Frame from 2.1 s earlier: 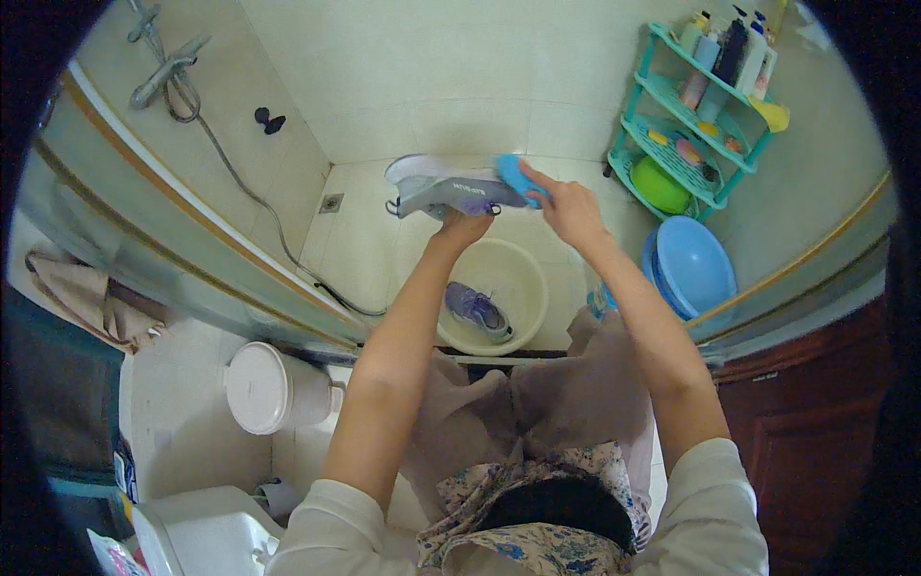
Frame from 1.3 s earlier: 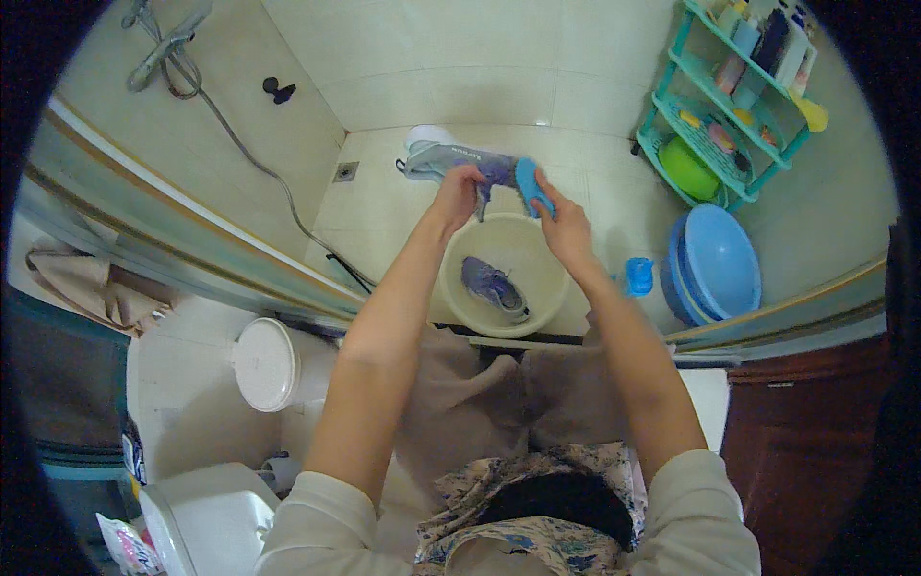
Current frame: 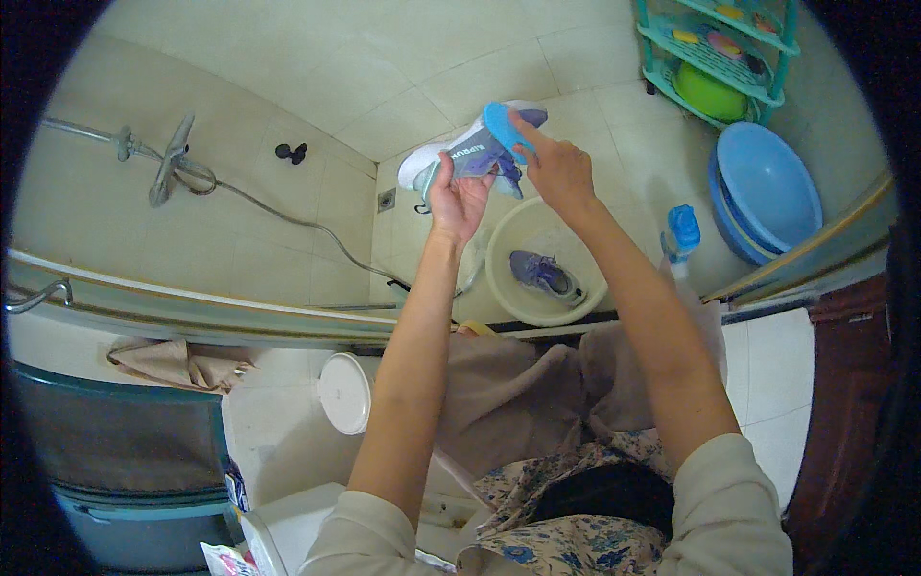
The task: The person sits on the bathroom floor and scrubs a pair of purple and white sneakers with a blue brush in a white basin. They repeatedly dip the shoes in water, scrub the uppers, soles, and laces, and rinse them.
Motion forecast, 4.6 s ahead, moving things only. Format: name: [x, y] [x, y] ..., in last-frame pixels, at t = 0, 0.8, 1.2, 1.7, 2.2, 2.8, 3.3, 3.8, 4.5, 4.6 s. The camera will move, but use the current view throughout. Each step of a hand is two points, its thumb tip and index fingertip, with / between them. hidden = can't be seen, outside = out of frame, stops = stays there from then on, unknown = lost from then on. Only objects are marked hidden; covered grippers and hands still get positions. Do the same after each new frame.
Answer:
purple and white sneaker: [469, 153] [484, 152] [475, 179] [480, 179] [520, 197] [520, 190] [507, 187] [507, 187] [520, 186] [508, 179]
blue scrub brush: [507, 132] [469, 174] [471, 171] [490, 157] [487, 163] [509, 152] [498, 139] [499, 139] [520, 138] [516, 146]
left hand: [441, 151]/[472, 139] [434, 161]/[464, 154] [483, 189]/[488, 195] [495, 189]/[499, 178] [498, 189]/[501, 170] [505, 179]/[505, 169] [501, 181]/[488, 149] [497, 177]/[468, 141] [503, 186]/[502, 162] [497, 175]/[492, 148]
right hand: [521, 152]/[515, 114] [493, 198]/[472, 165] [494, 189]/[473, 155] [506, 174]/[492, 139] [513, 176]/[488, 144] [534, 167]/[509, 137] [524, 161]/[495, 132] [520, 165]/[495, 134] [534, 158]/[522, 122] [532, 164]/[518, 128]

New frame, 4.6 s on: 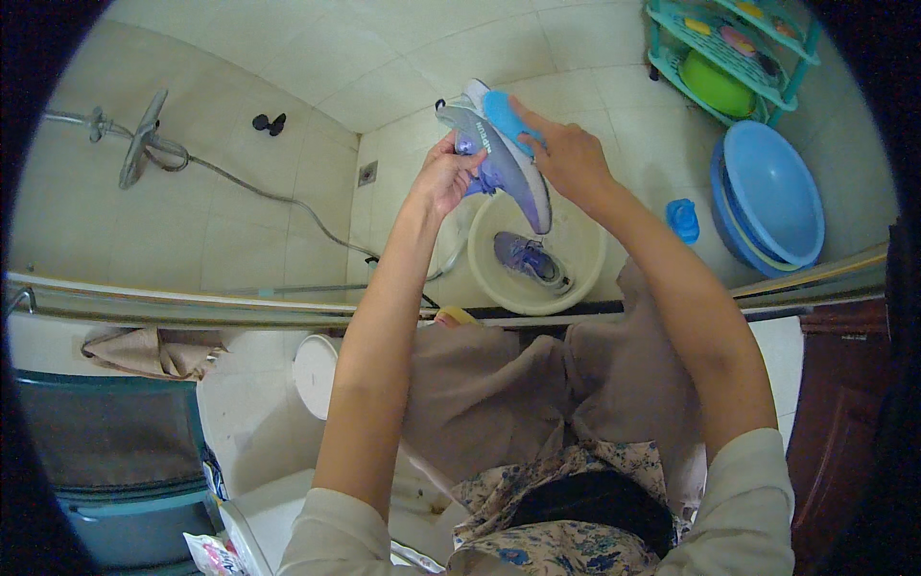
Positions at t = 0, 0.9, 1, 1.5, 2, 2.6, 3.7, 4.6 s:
purple and white sneaker: [498, 158] [501, 159] [493, 163] [488, 133] [469, 128] [454, 162] [476, 169] [471, 233]
blue scrub brush: [509, 122] [494, 134] [490, 140] [502, 153] [487, 127] [510, 149] [531, 148] [541, 232]
left hand: [486, 154]/[482, 123] [489, 163]/[485, 121] [474, 155]/[477, 118] [431, 114]/[469, 115] [442, 133]/[460, 125] [403, 169]/[442, 150] [431, 170]/[466, 157] [462, 260]/[463, 251]
right hand: [526, 144]/[513, 102] [518, 155]/[499, 116] [517, 160]/[494, 121] [531, 173]/[503, 132] [507, 154]/[482, 110] [509, 170]/[516, 141] [532, 159]/[536, 135] [555, 247]/[540, 228]

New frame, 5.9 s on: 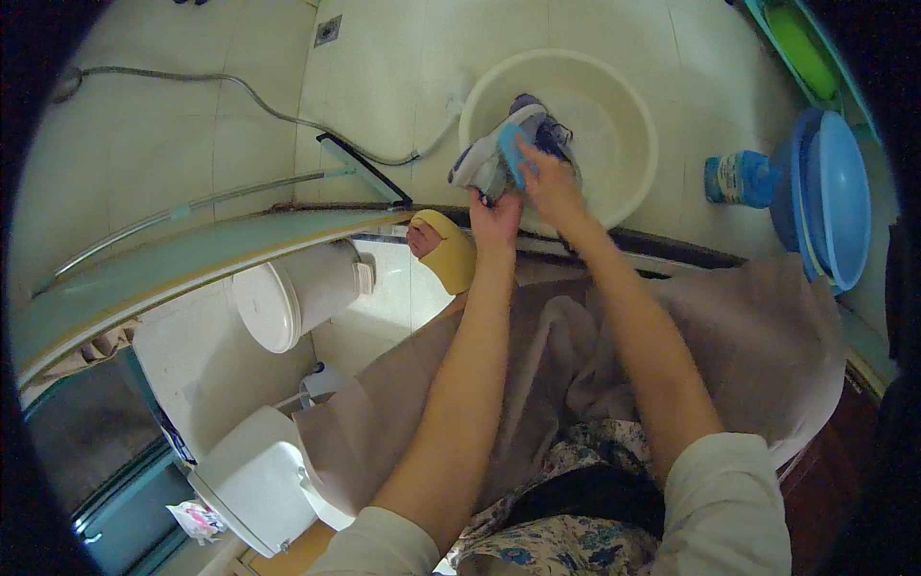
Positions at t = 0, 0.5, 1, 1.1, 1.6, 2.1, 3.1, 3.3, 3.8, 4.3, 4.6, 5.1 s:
purple and white sneaker: [492, 150] [504, 141] [504, 127] [501, 122] [503, 116] [498, 115] [503, 120] [506, 120] [505, 126] stops
blue scrub brush: [515, 154] [526, 156] [500, 151] [500, 145] [500, 129] [498, 124] [483, 151] [491, 144] [496, 150] [498, 139] [487, 152] [496, 147]
left hand: [467, 179]/[483, 162] [480, 160]/[505, 147] [458, 151]/[474, 139] [454, 147]/[472, 135] [454, 138]/[469, 127] [454, 139]/[468, 127] [459, 149]/[476, 138] [463, 152]/[475, 135] [447, 154]/[474, 137] stops
right hand: [522, 169]/[519, 143] [527, 169]/[530, 141] [512, 176]/[502, 139] [514, 166]/[503, 130] [514, 155]/[503, 120] [514, 142]/[509, 108] [501, 171]/[490, 135] [510, 160]/[502, 122] [506, 167]/[506, 131] [515, 157]/[504, 125] [507, 171]/[491, 131] [519, 170]/[497, 135]

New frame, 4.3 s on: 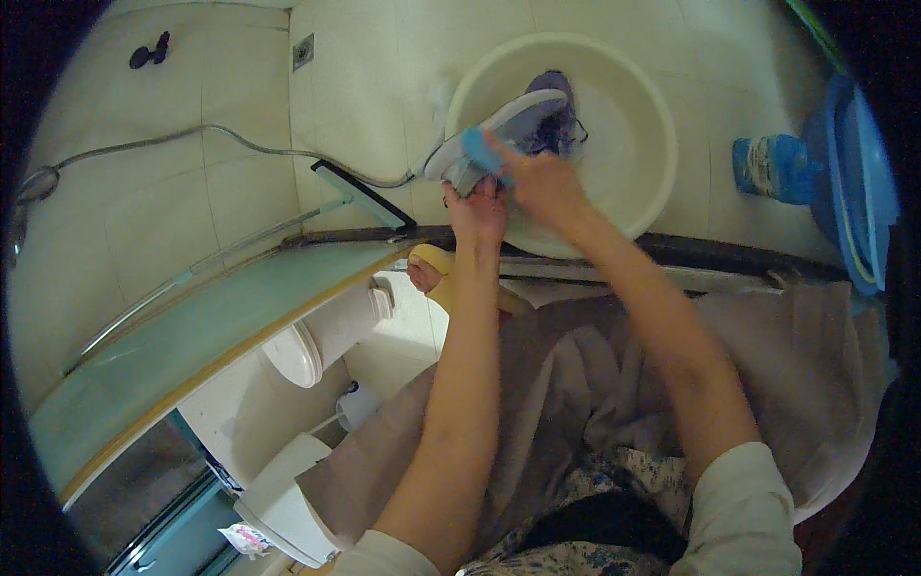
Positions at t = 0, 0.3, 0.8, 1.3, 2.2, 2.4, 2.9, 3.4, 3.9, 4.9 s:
purple and white sneaker: [498, 137] [502, 140] [502, 137] [505, 132] [498, 134] [499, 131] [524, 96] [537, 100] [536, 63] [439, 38]
blue scrub brush: [488, 156] [478, 174] [488, 164] [477, 135] [500, 132] [523, 132] [591, 58] [549, 80] [596, 127] [515, 14]
left hand: [442, 180]/[466, 158] [439, 175]/[464, 154] [446, 177]/[471, 157] [455, 173]/[476, 151] [454, 168]/[471, 150] [449, 159]/[468, 143] [456, 30]/[480, 50] [467, 67]/[503, 68] [429, 39]/[482, 39] [291, 16]/[356, 24]
right hand: [510, 172]/[493, 137] [503, 190]/[478, 149] [518, 186]/[487, 150] [494, 151]/[479, 116] [530, 147]/[497, 113] [549, 149]/[522, 115] [597, 77]/[595, 24] [584, 128]/[562, 63] [626, 175]/[594, 90] [586, 84]/outside

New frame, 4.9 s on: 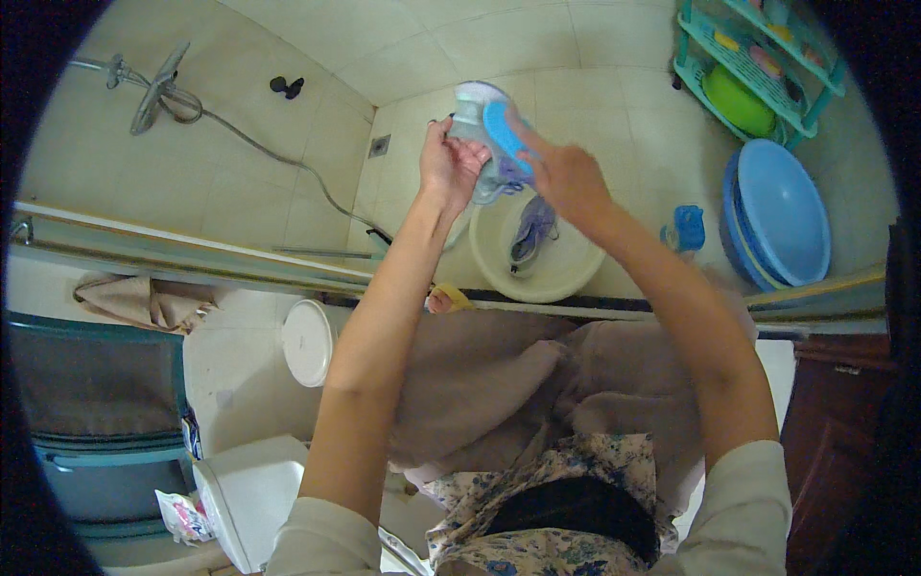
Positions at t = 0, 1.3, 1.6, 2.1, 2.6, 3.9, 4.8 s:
purple and white sneaker: [488, 141] [493, 145] [491, 140] [492, 140] [505, 154] [494, 160] [510, 178]
blue scrub brush: [507, 135] [488, 133] [492, 138] [504, 130] [489, 135] [542, 112] [543, 153]
left hand: [450, 120]/[468, 130] [444, 122]/[468, 120] [445, 123]/[468, 118] [452, 122]/[482, 117] [468, 139]/[495, 140] [449, 141]/[461, 143] [487, 163]/[504, 159]
right hand: [523, 155]/[510, 114] [512, 157]/[488, 112] [520, 162]/[487, 125] [527, 162]/[496, 121] [529, 155]/[495, 121] [552, 128]/[539, 86] [549, 156]/[539, 127]

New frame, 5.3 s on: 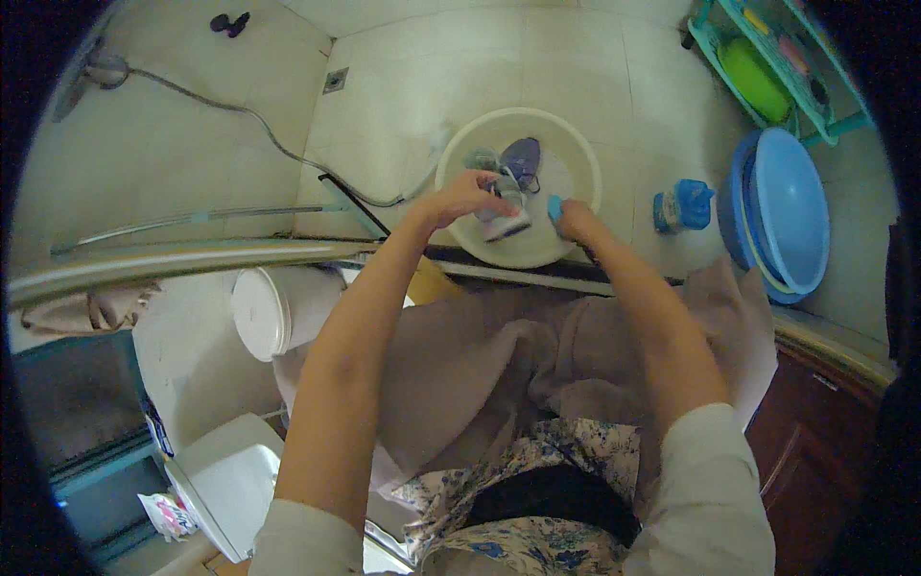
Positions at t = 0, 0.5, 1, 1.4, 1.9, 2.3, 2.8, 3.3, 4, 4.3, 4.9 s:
purple and white sneaker: [498, 199] [518, 220] [515, 235] [525, 223] [518, 227] [522, 229] [526, 227] [536, 227] [525, 231] stops
blue scrub brush: [557, 212] [563, 189] [533, 231] [541, 224] [545, 228] [552, 227] [556, 222] [572, 200] [557, 184] [545, 198] [558, 202]
left hand: [515, 212]/[512, 196] [521, 236]/[511, 218] [524, 271]/[514, 253] [544, 259]/[536, 252] [553, 259]/[552, 250] [566, 260]/[560, 244] [571, 260]/[570, 249] [579, 256]/[572, 241] [553, 261]/[543, 246] [555, 255]/[543, 245] [570, 240]/[564, 230]
right hand: [560, 221]/[563, 210] [564, 195]/[569, 183] [553, 246]/[540, 221] [552, 236]/[536, 205] [551, 243]/[549, 215] [555, 246]/[561, 216] [559, 238]/[566, 206] [576, 213]/[579, 185] [564, 197]/[559, 175] [557, 209]/[550, 184] [561, 211]/[562, 185]

